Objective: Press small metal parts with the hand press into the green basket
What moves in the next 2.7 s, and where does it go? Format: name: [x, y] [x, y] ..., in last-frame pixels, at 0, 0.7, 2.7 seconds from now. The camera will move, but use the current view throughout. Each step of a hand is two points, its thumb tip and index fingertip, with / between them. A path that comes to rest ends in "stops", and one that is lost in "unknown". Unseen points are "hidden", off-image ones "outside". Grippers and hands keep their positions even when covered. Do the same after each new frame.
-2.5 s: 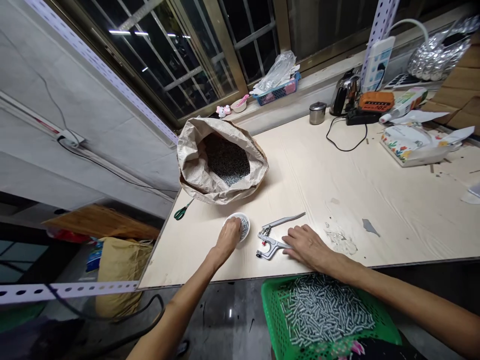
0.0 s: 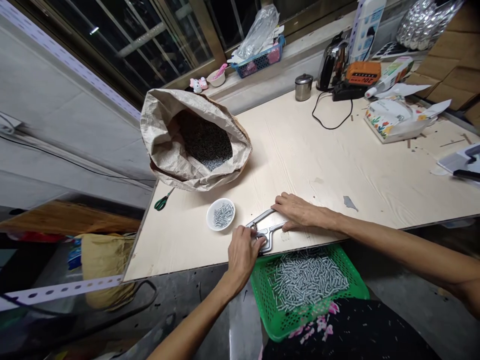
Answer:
silver metal hand press: [266, 231] [271, 217] hidden
left hand: [264, 237]/[258, 233] [278, 225]/[276, 214] [297, 168]/[292, 155]
right hand: [283, 230]/[277, 214] [283, 223]/[278, 206] [317, 136]/[311, 132]

